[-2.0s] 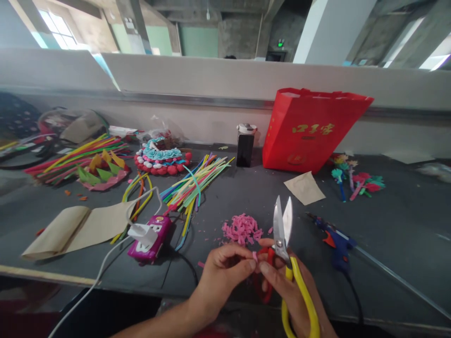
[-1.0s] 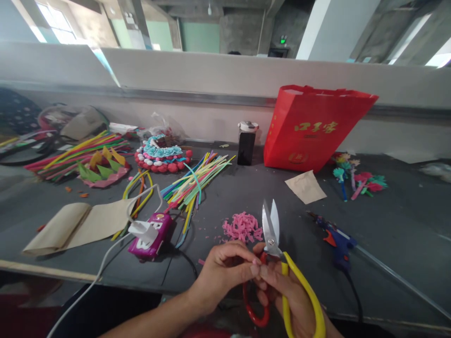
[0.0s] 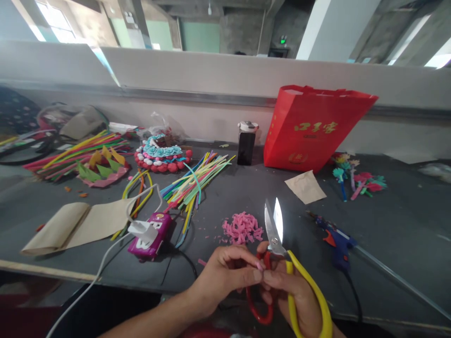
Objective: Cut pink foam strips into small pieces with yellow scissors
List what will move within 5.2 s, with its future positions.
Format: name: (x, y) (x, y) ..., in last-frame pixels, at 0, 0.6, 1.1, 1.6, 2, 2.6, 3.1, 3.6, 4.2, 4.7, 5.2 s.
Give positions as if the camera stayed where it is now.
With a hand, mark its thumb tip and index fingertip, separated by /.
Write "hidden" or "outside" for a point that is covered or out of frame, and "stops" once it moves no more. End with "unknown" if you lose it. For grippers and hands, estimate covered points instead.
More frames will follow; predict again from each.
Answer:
yellow and red handled scissors: (281, 254) (283, 254) (282, 256) (261, 265) (262, 265) (263, 266) (262, 265) (263, 265) (262, 260) (260, 264) (260, 266)
small pink foam piece: (260, 267) (256, 259) (249, 248) (230, 229) (230, 230) (231, 230) (229, 228) (229, 229) (225, 228) (228, 231) (230, 225)
left hand: (265, 274)/(264, 272) (260, 264)/(258, 264) (252, 252)/(249, 255) (236, 234)/(235, 235) (237, 235)/(233, 240) (236, 234)/(233, 241) (233, 231)/(232, 239) (233, 232)/(231, 238) (229, 235)/(223, 239) (231, 234)/(227, 238) (231, 228)/(230, 234)
right hand: (266, 272)/(259, 249) (259, 263)/(262, 247) (258, 266)/(259, 249) (259, 269)/(255, 251) (264, 269)/(256, 253) (268, 269)/(259, 256) (262, 266)/(257, 254) (264, 268)/(258, 255) (276, 273)/(262, 247) (267, 269)/(259, 253) (256, 269)/(254, 256)

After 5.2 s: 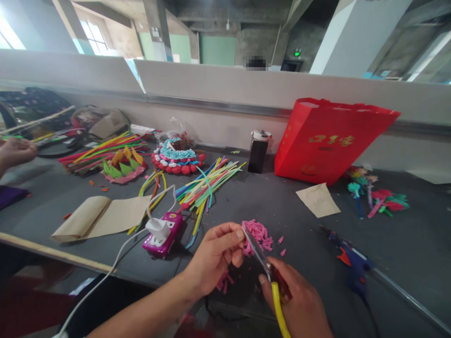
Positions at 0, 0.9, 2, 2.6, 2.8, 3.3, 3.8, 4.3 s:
yellow and red handled scissors: (271, 275) (270, 278) (274, 280) (282, 270) (283, 267) (281, 265) (279, 268) (277, 268)
left hand: (245, 232)/(243, 239) (247, 236)/(247, 242) (248, 240)/(250, 235) (245, 235)/(248, 233) (238, 235)/(246, 235) (220, 268)/(222, 271) (226, 270)/(228, 270) (230, 259)/(234, 260)
right hand: (266, 278)/(264, 264) (267, 281)/(263, 268) (268, 280)/(265, 274) (270, 271)/(271, 263) (273, 267)/(274, 260) (271, 268)/(272, 259) (269, 269)/(271, 261) (269, 270)/(269, 260)

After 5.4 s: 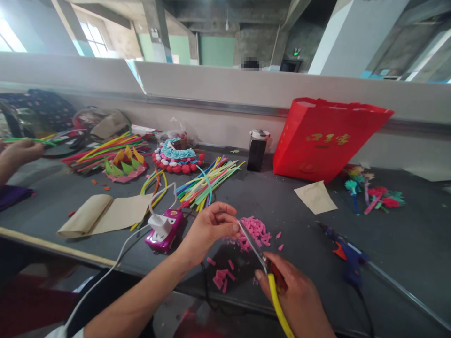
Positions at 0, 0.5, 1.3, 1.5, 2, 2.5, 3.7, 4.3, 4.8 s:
left hand: (241, 226)/(234, 214) (241, 227)/(238, 225) (241, 228)/(234, 214) (241, 228)/(235, 215) (242, 231)/(239, 232) (240, 230)/(239, 232) (242, 235)/(240, 234) stops
right hand: (261, 273)/(261, 259) (262, 272)/(261, 262) (259, 275)/(260, 264) (260, 276)/(259, 266) (261, 276)/(260, 268) (258, 276)/(260, 263) (256, 278)/(258, 267) stops

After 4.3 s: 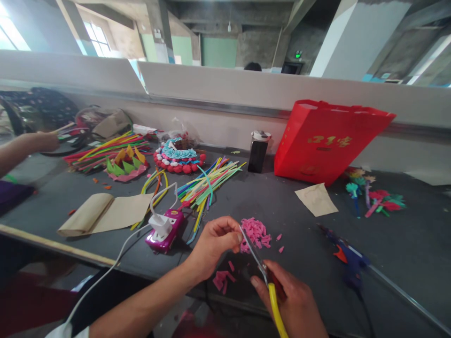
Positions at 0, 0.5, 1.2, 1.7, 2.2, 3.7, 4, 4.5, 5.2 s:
yellow and red handled scissors: (267, 278) (267, 278) (267, 278) (269, 276) (268, 279) (267, 280) (267, 279) (268, 278) (281, 277)
small pink foam piece: (241, 232) (241, 231) (244, 237) (244, 235) (243, 235) (244, 238) (245, 239) (244, 237) (264, 266)
left hand: (244, 237)/(240, 237) (244, 235)/(241, 236) (248, 241)/(244, 241) (246, 238)/(243, 239) (246, 238)/(242, 239) (248, 243)/(243, 243) (249, 244)/(244, 245) (247, 241)/(243, 241) (266, 271)/(265, 277)
right hand: (255, 280)/(257, 272) (255, 282)/(259, 271) (254, 282)/(258, 272) (255, 280)/(260, 268) (254, 282)/(258, 271) (254, 282)/(258, 270) (255, 282)/(258, 274) (255, 281)/(259, 273) (264, 276)/(259, 278)

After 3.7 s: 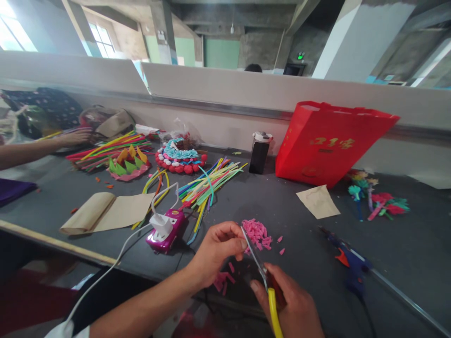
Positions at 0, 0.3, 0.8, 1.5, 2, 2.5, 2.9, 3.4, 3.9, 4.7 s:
yellow and red handled scissors: (267, 282) (267, 281) (269, 280) (282, 279) (282, 276) (278, 275) (280, 271) (279, 270) (280, 280) (268, 278)
small pink foam piece: (245, 239) (246, 240) (245, 238) (265, 267) (266, 271) (264, 270) (260, 262) (259, 259) (251, 245) (244, 240)
left hand: (249, 244)/(244, 244) (250, 245)/(244, 246) (248, 243)/(243, 242) (267, 273)/(265, 279) (261, 283)/(273, 284) (266, 273)/(264, 275) (266, 264)/(259, 266) (266, 264)/(260, 266) (254, 249)/(250, 250) (250, 249)/(247, 247)
right hand: (254, 284)/(258, 272) (256, 284)/(259, 276) (255, 283)/(259, 275) (264, 278)/(260, 280) (267, 275)/(263, 284) (265, 275)/(262, 290) (265, 270)/(260, 275) (263, 271)/(259, 276) (261, 279)/(261, 279) (260, 278)/(263, 264)

